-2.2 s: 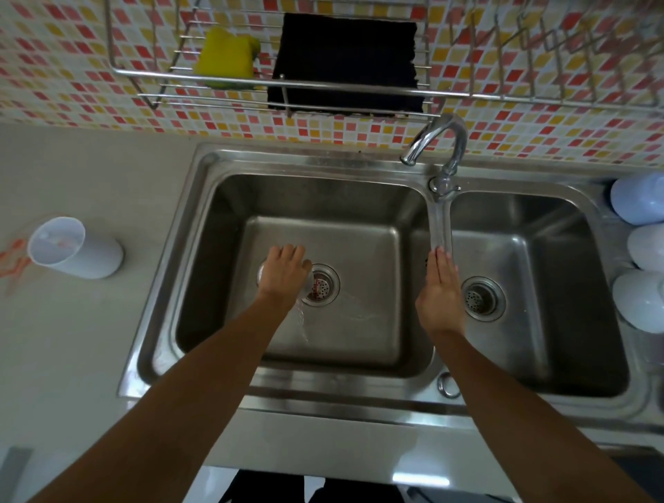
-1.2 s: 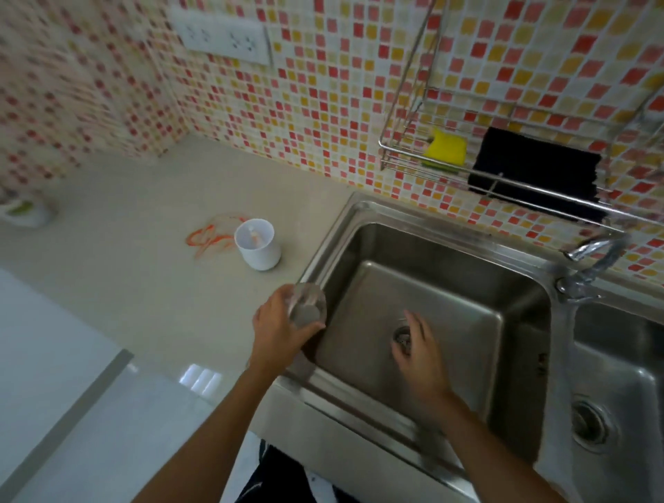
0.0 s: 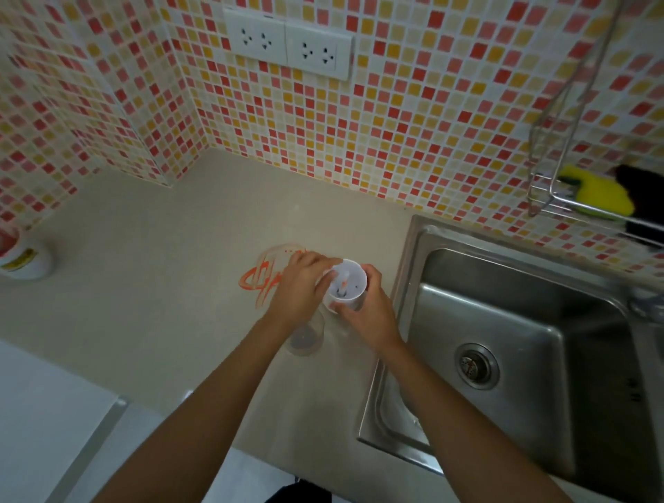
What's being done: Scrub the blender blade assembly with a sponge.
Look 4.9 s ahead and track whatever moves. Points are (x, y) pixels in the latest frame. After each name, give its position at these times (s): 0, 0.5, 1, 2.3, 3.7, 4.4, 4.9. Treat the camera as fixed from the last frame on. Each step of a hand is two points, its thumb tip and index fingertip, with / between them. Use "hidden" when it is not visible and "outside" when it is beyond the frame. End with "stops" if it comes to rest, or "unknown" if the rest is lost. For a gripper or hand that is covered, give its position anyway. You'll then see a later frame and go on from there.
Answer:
white cylindrical blender body: (347, 285) (345, 285) (329, 282) stops
small white blade shaft: (341, 283) (344, 278) (410, 272) (583, 284) (608, 290) (610, 303) (610, 295)
yellow and green sponge: (599, 194) (599, 194) (599, 194) (598, 275) (629, 285) (604, 297) (627, 301)
left hand: (332, 269)/(336, 261) (326, 293)/(336, 271) (409, 259)/(411, 253) (569, 279)/(570, 281) (588, 279)/(595, 289) (602, 292)/(592, 290) (603, 297)/(599, 288)
right hand: (338, 301)/(352, 277) (326, 299)/(353, 268) (496, 263)/(507, 241) (607, 294)/(608, 275) (616, 304)/(632, 276) (599, 313)/(605, 295) (622, 304)/(626, 277)

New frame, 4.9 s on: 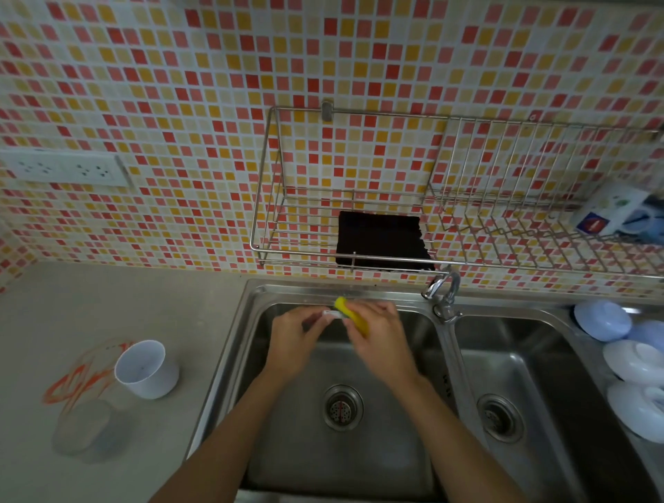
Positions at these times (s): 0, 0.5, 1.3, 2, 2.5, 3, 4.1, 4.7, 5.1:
small white blade shaft: (333, 313) (329, 316) (339, 318) (330, 311) (337, 306) (334, 306) (343, 315) (401, 326) (419, 321)
yellow and green sponge: (351, 314) (345, 309) (354, 318) (353, 315) (340, 323) (359, 303) (367, 317) (438, 333) (431, 335)
left hand: (330, 316)/(331, 310) (327, 316)/(331, 313) (328, 319)/(330, 310) (325, 316)/(325, 306) (324, 311)/(323, 307) (325, 306)/(329, 311) (329, 312)/(333, 318) (393, 327)/(390, 318) (416, 321)/(415, 312)
right hand: (345, 318)/(344, 296) (346, 328)/(342, 305) (349, 329)/(348, 309) (352, 325)/(348, 299) (339, 335)/(334, 314) (357, 317)/(356, 296) (360, 331)/(363, 309) (439, 336)/(454, 314) (429, 341)/(448, 308)

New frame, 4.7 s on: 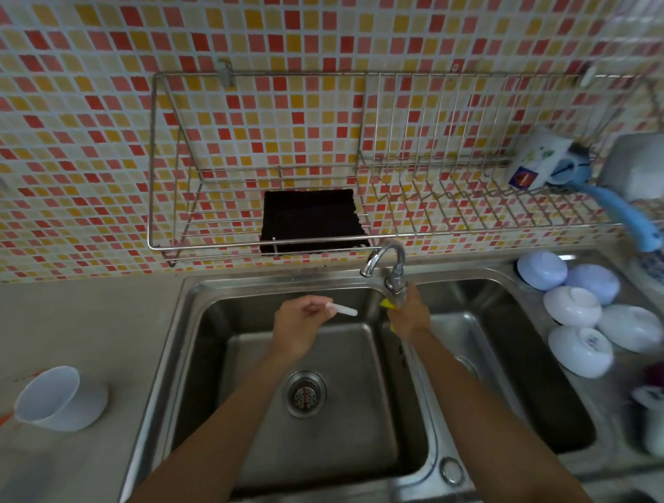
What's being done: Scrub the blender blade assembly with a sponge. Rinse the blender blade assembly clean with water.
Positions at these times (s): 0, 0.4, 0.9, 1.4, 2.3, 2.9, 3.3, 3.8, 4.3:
small white blade shaft: (343, 309) (362, 300) (364, 299) (366, 299) (301, 340) (308, 333) (302, 327) (280, 371) (249, 344)
yellow and green sponge: (389, 307) (381, 312) (388, 308) (385, 320) (360, 319) (372, 299) (405, 286) (349, 362) (285, 249)
left hand: (334, 311)/(331, 302) (359, 301)/(358, 291) (359, 293)/(360, 285) (362, 284)/(364, 279) (291, 334)/(292, 328) (295, 331)/(293, 322) (287, 323)/(285, 317) (285, 367)/(284, 370) (236, 333)/(236, 330)
right hand: (389, 310)/(402, 286) (379, 317)/(396, 280) (386, 309)/(402, 280) (390, 321)/(396, 302) (352, 319)/(348, 310) (367, 298)/(363, 302) (401, 279)/(398, 279) (344, 365)/(346, 352) (266, 251)/(264, 250)

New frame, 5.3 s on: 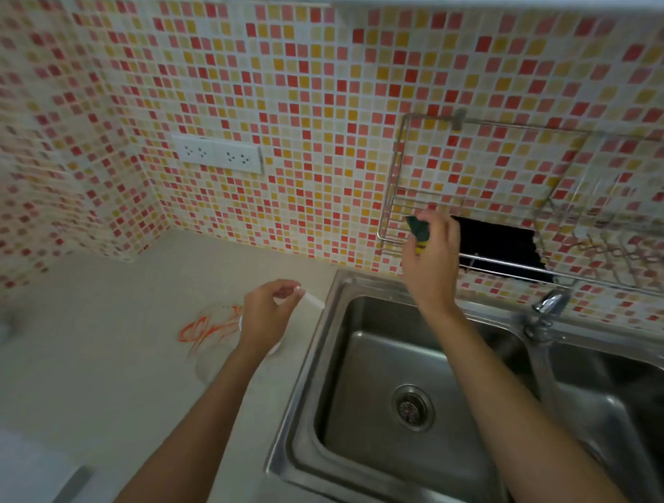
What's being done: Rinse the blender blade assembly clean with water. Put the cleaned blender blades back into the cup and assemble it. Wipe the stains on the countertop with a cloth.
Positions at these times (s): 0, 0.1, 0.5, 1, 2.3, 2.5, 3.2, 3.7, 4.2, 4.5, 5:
clear plastic cup: (214, 365) (214, 365) (214, 365) (214, 365) (217, 363) (226, 354) (211, 358) (218, 361) hidden hidden hidden
white cylindrical blender body: (273, 346) (273, 346) (273, 346) (261, 329) (271, 351) (251, 342) (236, 345) (236, 346) (241, 352) stops
small white blade shaft: (312, 300) (284, 300) (254, 319) (251, 324) (242, 341) hidden hidden hidden hidden hidden hidden
left hand: (300, 290)/(298, 286) (273, 291)/(271, 287) (249, 310)/(251, 311) (249, 312)/(252, 314) (223, 389)/(216, 351) (236, 380)/(230, 342) (240, 372)/(235, 330) (242, 375)/(240, 337) (219, 316)/(204, 290) (332, 264)/(319, 227) (434, 238)/(413, 206)
right hand: (413, 232)/(421, 215) (379, 275)/(383, 255) (269, 355)/(291, 324) (245, 344)/(267, 313) (258, 361)/(280, 333) (238, 355)/(258, 316) (217, 361)/(242, 321) (216, 364)/(244, 326) (269, 338)/(302, 300) (383, 282)/(414, 247) (444, 234)/(484, 216)

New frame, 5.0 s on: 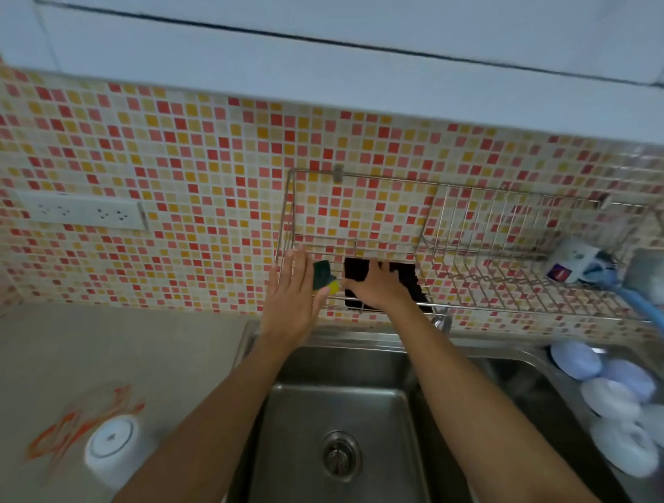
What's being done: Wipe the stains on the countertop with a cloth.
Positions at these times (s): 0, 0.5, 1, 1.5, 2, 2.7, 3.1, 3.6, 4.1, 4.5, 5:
white cylindrical blender body: (118, 450) (118, 450) (118, 450) (113, 450) (103, 420) outside outside outside outside outside outside
black cloth: (392, 283) (366, 270) (318, 305) (189, 489) (195, 482) outside (126, 393) (181, 351) (146, 441) (80, 454) outside
left hand: (326, 285)/(305, 256) (325, 289)/(305, 255) (167, 375)/(133, 335) (136, 476)/(112, 424) (125, 445)/(98, 401) outside outside (15, 392)/outside (29, 384)/outside outside (19, 406)/outside
right hand: (339, 278)/(373, 257) (377, 271)/(376, 275) (327, 308)/(323, 312) outside/(168, 488) outside/(157, 462) outside/(34, 495) (76, 399)/(96, 375) (137, 354)/(150, 337) (88, 445)/(107, 414) (13, 471)/(41, 434) outside/(97, 483)

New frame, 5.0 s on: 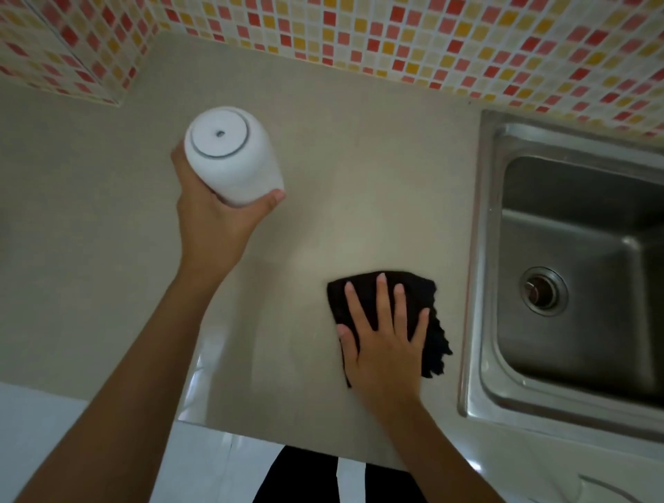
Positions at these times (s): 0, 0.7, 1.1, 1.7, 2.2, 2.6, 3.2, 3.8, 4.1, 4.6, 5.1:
white cylindrical blender body: (233, 156) (227, 132) (240, 132) (294, 146) (299, 157) (278, 179) (259, 174) (296, 183) (310, 193) (319, 208) (318, 218)
black cloth: (388, 324) (354, 339) (377, 134) (443, 181) (426, 361) (408, 177) (362, 214) (396, 349) (436, 211) (440, 248) (429, 302)
left hand: (282, 190)/(200, 133) (273, 169)/(194, 116) (286, 169)/(210, 117) (330, 180)/(265, 131) (337, 192)/(267, 137) (315, 213)/(244, 154) (303, 207)/(225, 149) (335, 215)/(266, 162) (345, 225)/(281, 169) (351, 239)/(295, 182) (336, 304)/(332, 279)
right hand: (349, 323)/(359, 286) (309, 353)/(325, 310) (344, 124)/(364, 102) (411, 169)/(428, 146) (380, 356)/(398, 317) (373, 167)/(386, 143) (327, 219)/(330, 191) (354, 363)/(362, 319) (399, 203)/(415, 176) (407, 240)/(420, 215) (436, 269)/(421, 261)

